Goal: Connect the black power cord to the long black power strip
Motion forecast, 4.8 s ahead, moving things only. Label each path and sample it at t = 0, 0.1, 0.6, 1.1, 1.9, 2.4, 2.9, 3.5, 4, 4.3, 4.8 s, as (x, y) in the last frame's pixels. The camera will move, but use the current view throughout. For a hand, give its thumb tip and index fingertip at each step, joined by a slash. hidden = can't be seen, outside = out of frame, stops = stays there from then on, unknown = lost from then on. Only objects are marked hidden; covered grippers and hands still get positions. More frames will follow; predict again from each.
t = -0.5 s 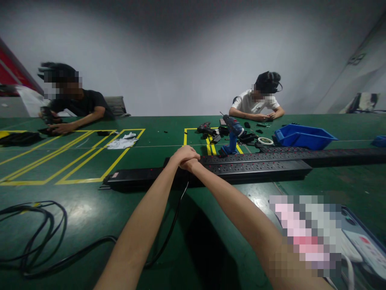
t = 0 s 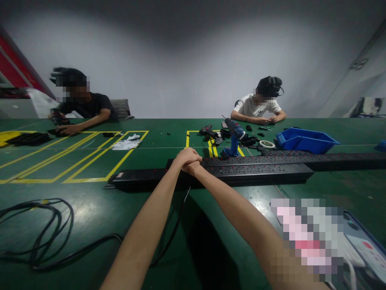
left hand: (199, 160)/(199, 158) (199, 160)/(199, 158) (196, 152)/(198, 155) (177, 160)/(176, 156) (175, 164)/(173, 161) (185, 169)/(190, 166) (191, 177)/(191, 168) stops

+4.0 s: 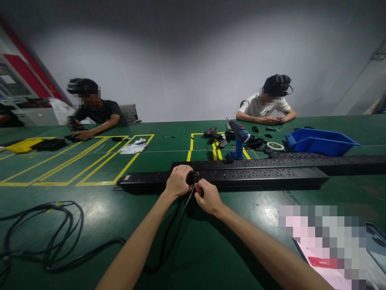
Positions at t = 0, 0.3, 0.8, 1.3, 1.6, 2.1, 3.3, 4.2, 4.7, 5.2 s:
right hand: (199, 193)/(200, 193) (199, 194)/(199, 194) (197, 177)/(197, 191) (194, 175)/(198, 187) (193, 175)/(197, 186) (191, 181)/(193, 188) (192, 175)/(198, 186) stops

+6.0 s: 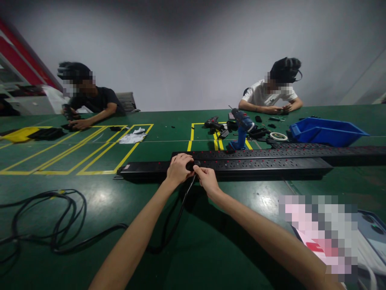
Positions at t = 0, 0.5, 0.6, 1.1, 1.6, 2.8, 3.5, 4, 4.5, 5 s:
black power cord with plug: (192, 182) (193, 182) (193, 183) (194, 182) (190, 177) (189, 198) (182, 201) stops
long black power strip: (224, 168) (224, 168) (224, 168) (224, 168) (224, 168) (224, 168) (224, 168) (224, 168) (221, 168) (213, 168)
left hand: (192, 169)/(194, 162) (193, 169)/(194, 162) (193, 169)/(194, 162) (192, 169)/(194, 162) (191, 165)/(193, 161) (194, 170)/(190, 158) (184, 177)/(175, 151) (182, 177)/(176, 148) (181, 176)/(175, 148) (172, 176)/(169, 154)
right hand: (194, 165)/(197, 176) (194, 166)/(197, 177) (194, 166)/(198, 177) (194, 168)/(195, 178) (190, 165)/(199, 178) (187, 185)/(191, 198) (182, 197)/(183, 197) (186, 190)/(184, 185) (201, 176)/(201, 166) (203, 176)/(195, 171)

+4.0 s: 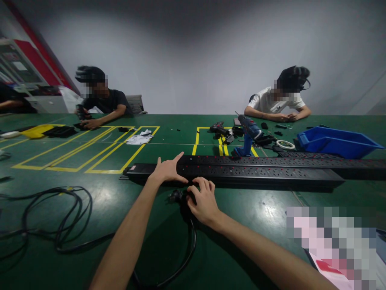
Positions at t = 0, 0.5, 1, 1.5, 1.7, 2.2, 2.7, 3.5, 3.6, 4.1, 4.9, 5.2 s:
black power cord with plug: (185, 205) (185, 206) (185, 206) (185, 206) (185, 206) (185, 206) (185, 206) (185, 206) (185, 206) (185, 206) (186, 206) (193, 198)
long black power strip: (230, 175) (227, 175) (219, 174) (215, 175) stops
left hand: (187, 181)/(182, 152) (186, 180)/(181, 151) (177, 179)/(175, 157) (173, 179)/(171, 164) (177, 179)/(173, 165) (179, 179)/(175, 165) (180, 179)/(175, 165) (181, 180)/(175, 166) (181, 180)/(176, 166) (182, 182)/(183, 176) (173, 202)/(184, 194) (184, 186)/(195, 183)
right hand: (191, 195)/(189, 189) (206, 181)/(206, 171) (208, 181)/(200, 176) (204, 180)/(203, 170) (205, 180)/(202, 170) (205, 180)/(202, 170) (205, 180)/(202, 170) (205, 180)/(202, 170) (205, 180)/(202, 170) (200, 187)/(197, 187) (196, 198)/(193, 199) (195, 198)/(193, 199)

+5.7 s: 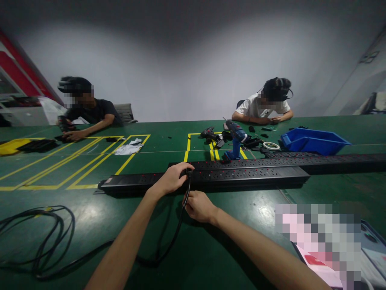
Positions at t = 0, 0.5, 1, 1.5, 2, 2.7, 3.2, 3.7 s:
left hand: (186, 175)/(195, 168) (189, 176)/(196, 169) (191, 178)/(196, 170) (195, 174)/(196, 167) (195, 175)/(198, 169) (196, 175)/(192, 162) (193, 177)/(186, 159) (195, 176)/(185, 158)
right hand: (188, 205)/(185, 206) (188, 205)/(185, 207) (188, 205)/(186, 207) (188, 205)/(185, 207) (188, 204)/(185, 206) (189, 202)/(187, 205) (194, 170)/(192, 173) (183, 162)/(186, 161)

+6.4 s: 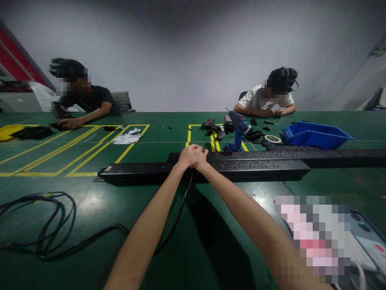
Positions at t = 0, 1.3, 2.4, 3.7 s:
left hand: (201, 147)/(203, 149) (189, 160)/(190, 162) stops
right hand: (188, 157)/(188, 152) (197, 175)/(193, 171) (200, 169)/(197, 174) (192, 179)/(195, 187)

